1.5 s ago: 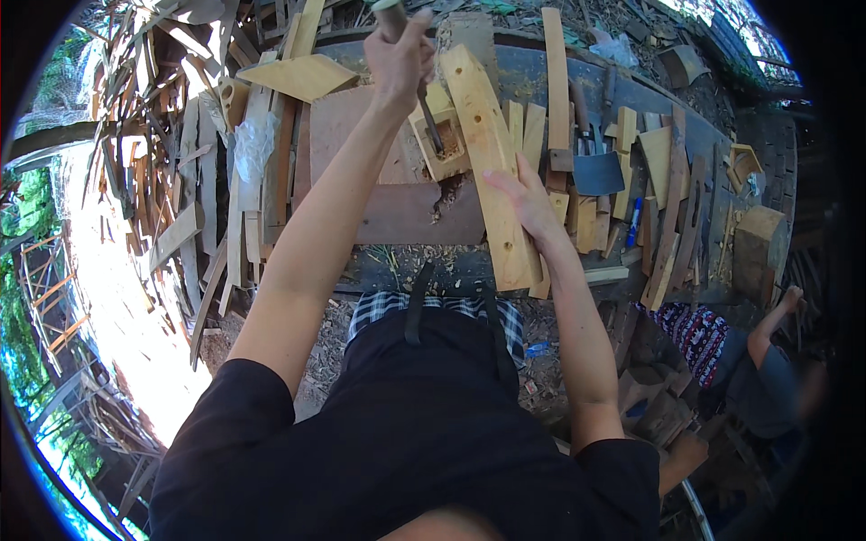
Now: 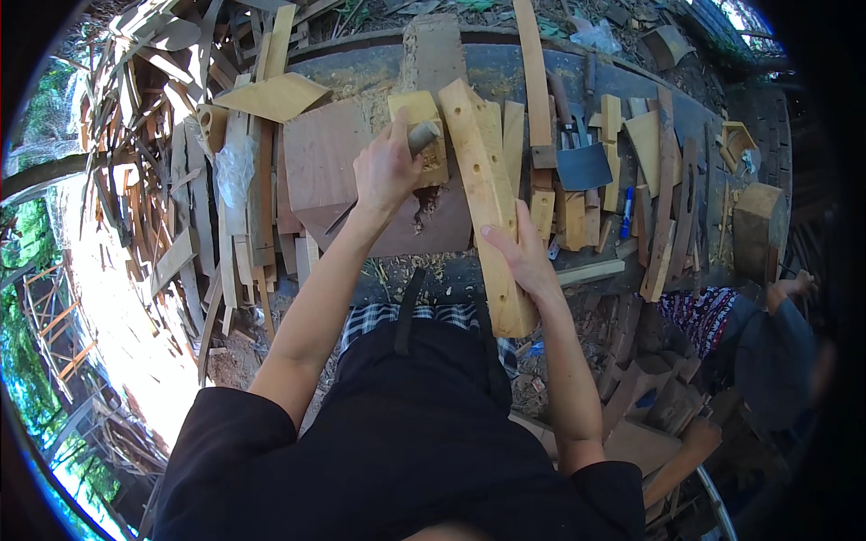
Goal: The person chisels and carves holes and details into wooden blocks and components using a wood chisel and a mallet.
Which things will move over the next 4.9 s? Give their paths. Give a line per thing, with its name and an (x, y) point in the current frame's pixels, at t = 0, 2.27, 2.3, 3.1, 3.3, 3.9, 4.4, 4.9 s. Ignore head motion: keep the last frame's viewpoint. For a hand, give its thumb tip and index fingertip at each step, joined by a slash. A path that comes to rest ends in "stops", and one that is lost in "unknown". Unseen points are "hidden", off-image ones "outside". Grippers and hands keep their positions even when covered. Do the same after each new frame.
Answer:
wood chisel with round handle: (380, 176) (384, 89) (380, 90) (388, 83) (392, 79) (406, 82) (400, 88) (415, 86)
long curved wooden beam with holes: (490, 210) (473, 195) (472, 195) (479, 201) (479, 202) (491, 188) (513, 5) (485, 109)
left hand: (416, 154)/(402, 109) (393, 32)/(391, 47) (388, 33)/(385, 48) (400, 18)/(397, 44) (404, 15)/(401, 37) (415, 29)/(397, 36) (415, 29)/(400, 36) (420, 37)/(409, 38)
right hand: (487, 229)/(496, 207) (472, 212)/(478, 185) (471, 211)/(477, 185) (475, 214)/(481, 194) (477, 215)/(481, 193) (489, 197)/(489, 180) (482, 6)/outside (479, 109)/(482, 94)

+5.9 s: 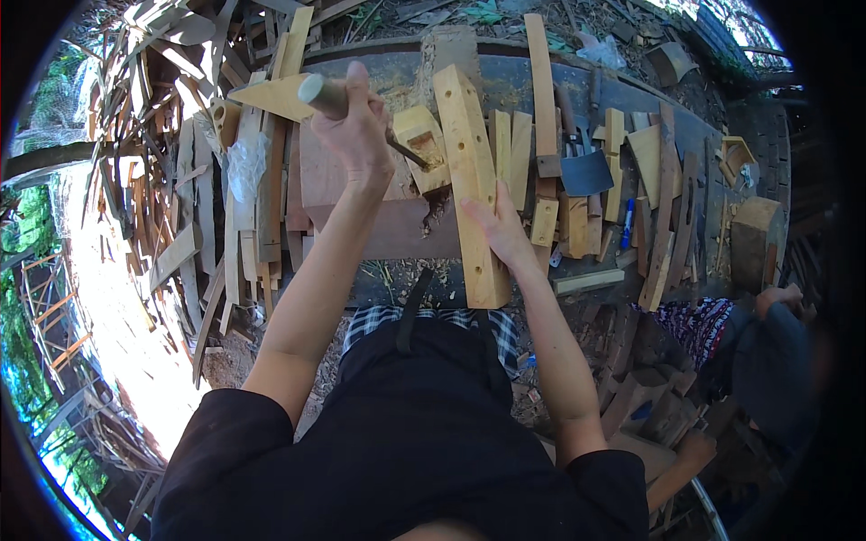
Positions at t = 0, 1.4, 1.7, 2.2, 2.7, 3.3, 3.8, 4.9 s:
wood chisel with round handle: (368, 122) (409, 83) (418, 85) (456, 92) (432, 86) (351, 80) (357, 134) (366, 102)
long curved wooden beam with holes: (474, 187) (490, 191) (524, 62) (516, 20) (595, 89) (525, 194) (530, 210) (533, 213)
small wooden block with rectangular mortise: (424, 149) (427, 150) (427, 150) (427, 150) (427, 156) (404, 176) (425, 165) (428, 135)
left hand: (359, 67)/(361, 98) (413, 30)/(407, 46) (419, 38)/(415, 46) (474, 46)/(463, 46) (452, 53)/(443, 60) (347, 30)/(349, 50) (400, 154)/(436, 139) (422, 113)/(449, 91)
right hand: (465, 201)/(478, 180) (492, 204)/(491, 190) (520, 58)/(512, 51) (484, 2)/outside (568, 61)/(558, 50) (526, 203)/(522, 196) (529, 217)/(525, 209) (532, 219)/(530, 211)

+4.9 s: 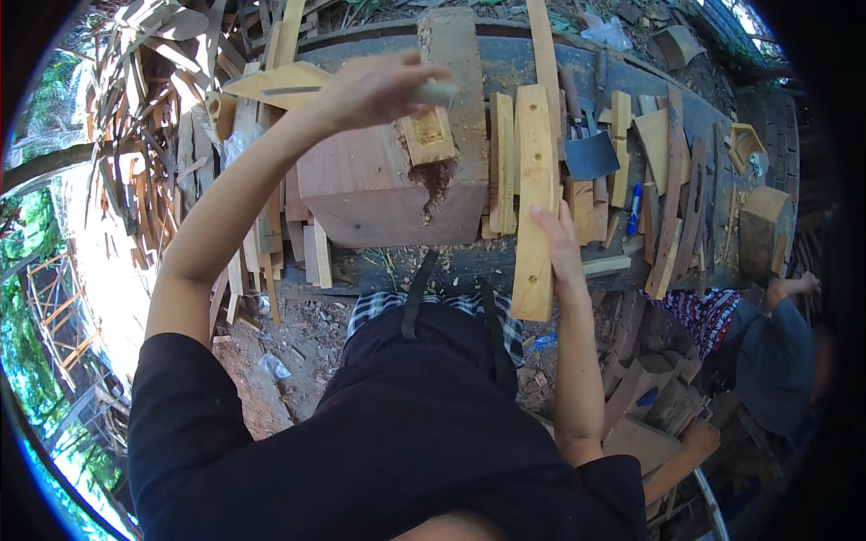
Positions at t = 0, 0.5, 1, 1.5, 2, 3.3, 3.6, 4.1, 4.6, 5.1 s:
wood chisel with round handle: (363, 89) (373, 66) (408, 119) (460, 183) (476, 166) (369, 85) (388, 79) (444, 124) (491, 183) (389, 75)
long curved wooden beam with holes: (539, 202) (542, 204) (536, 210) (546, 221) (571, 210) (597, 230) (591, 219) (592, 192) (656, 288) (622, 243)
left hand: (422, 99)/(449, 76) (376, 36)/(348, 22) (458, 106)/(433, 104) (511, 189)/(480, 189) (527, 169)/(497, 170) (387, 31)/(380, 57) (411, 33)/(411, 63) (500, 108)/(476, 121) (536, 199)/(524, 192) (409, 23)/(410, 56)
right hand: (537, 207)/(535, 198) (542, 205)/(540, 200) (536, 213)/(534, 207) (545, 228)/(546, 221) (525, 309)/(581, 270) (540, 307)/(590, 277) (534, 297)/(579, 268) (524, 290)/(575, 258) (526, 315)/(578, 277) (560, 294)/(615, 270)

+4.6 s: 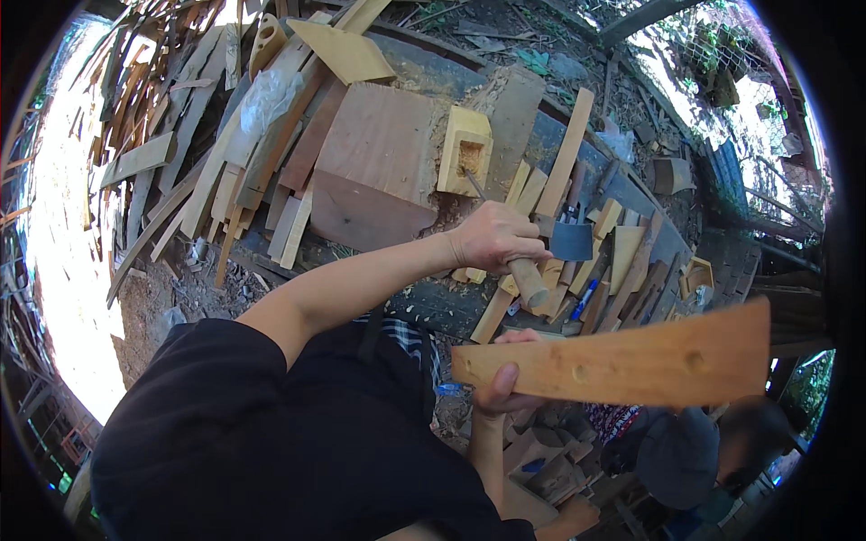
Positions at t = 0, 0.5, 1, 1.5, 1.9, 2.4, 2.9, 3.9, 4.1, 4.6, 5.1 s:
wood chisel with round handle: (505, 237) (483, 107) (479, 114) (472, 118) (523, 210) (499, 240) (473, 126) (518, 222) (510, 235) (479, 116) (489, 125)
long curved wooden beam with holes: (616, 362) (590, 322) (586, 303) (587, 296) (630, 388) (573, 307) (583, 310) (627, 321) (574, 297) (561, 301) (562, 292)
left hand: (537, 264)/(530, 255) (529, 79)/(509, 103) (518, 90)/(499, 108) (516, 97)/(496, 111) (566, 225)/(545, 217) (517, 274)/(532, 268) (517, 97)/(500, 114) (548, 233)/(550, 222) (534, 262)/(547, 256) (525, 87)/(506, 109) (537, 113)/(516, 125)
right hand: (502, 359)/(551, 339) (529, 349)/(574, 342) (519, 342)/(559, 332) (523, 332)/(565, 321) (525, 349)/(586, 328) (504, 348)/(550, 338) (506, 352)/(554, 345) (509, 339)/(570, 327) (513, 347)/(559, 332) (502, 351)/(545, 336) (501, 343)/(544, 327)

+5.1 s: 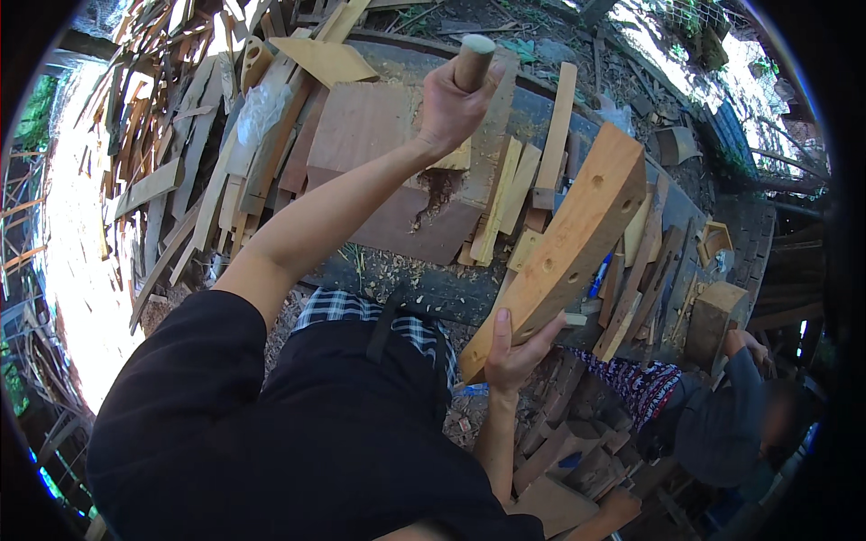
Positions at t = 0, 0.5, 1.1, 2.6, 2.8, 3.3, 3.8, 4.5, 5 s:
wood chisel with round handle: (460, 95) (502, 163) (509, 191) (499, 201) (501, 199) (462, 92) (492, 136) (494, 168) (441, 89)
long curved wooden beam with holes: (564, 253) (561, 218) (582, 290) (572, 257) (578, 273) (576, 267) (658, 344) (595, 282) (579, 272)
left hand: (504, 74)/(487, 90) (538, 172)/(538, 156) (534, 201)/(542, 194) (527, 216)/(541, 202) (528, 209)/(523, 201) (503, 65)/(483, 87) (534, 134)/(518, 129) (529, 154)/(508, 159) (472, 57)/(460, 76)
right hand: (506, 313)/(551, 293) (512, 294)/(567, 271) (534, 320)/(574, 307) (513, 311)/(566, 297) (516, 323)/(560, 307) (513, 329)/(560, 312) (558, 325)/(611, 300) (536, 322)/(577, 310) (523, 312)/(562, 301)

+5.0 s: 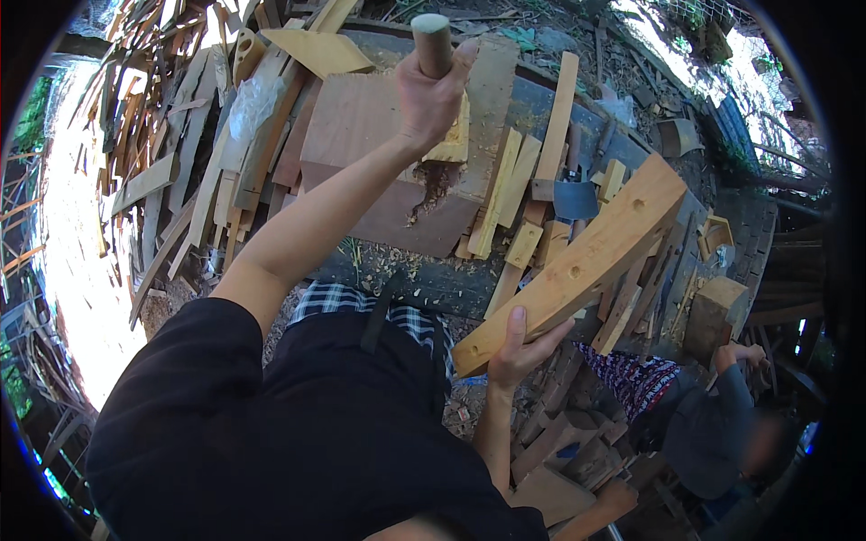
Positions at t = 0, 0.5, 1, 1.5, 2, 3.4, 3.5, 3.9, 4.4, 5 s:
wood chisel with round handle: (437, 81) (501, 188) (499, 192) (434, 72) (467, 92) (451, 77) (453, 82) (504, 170) (501, 175) (431, 60)
long curved wooden beam with holes: (579, 270) (620, 330) (584, 269) (587, 259) (587, 247) (573, 273) (576, 271) (664, 362) (560, 257) (577, 269)
left hand: (469, 47)/(457, 68) (542, 196)/(516, 189) (538, 211)/(525, 199) (472, 44)/(460, 63) (516, 89)/(491, 102) (487, 47)/(473, 75) (491, 58)/(475, 85) (546, 167)/(527, 164) (548, 192)/(532, 184) (467, 25)/(454, 57)
right hand: (521, 310)/(561, 298) (505, 320)/(561, 298) (505, 311)/(555, 301) (513, 315)/(561, 303) (512, 307)/(562, 293) (515, 319)/(556, 303) (516, 318)/(558, 303) (538, 324)/(615, 301) (508, 318)/(562, 310) (518, 317)/(563, 303)

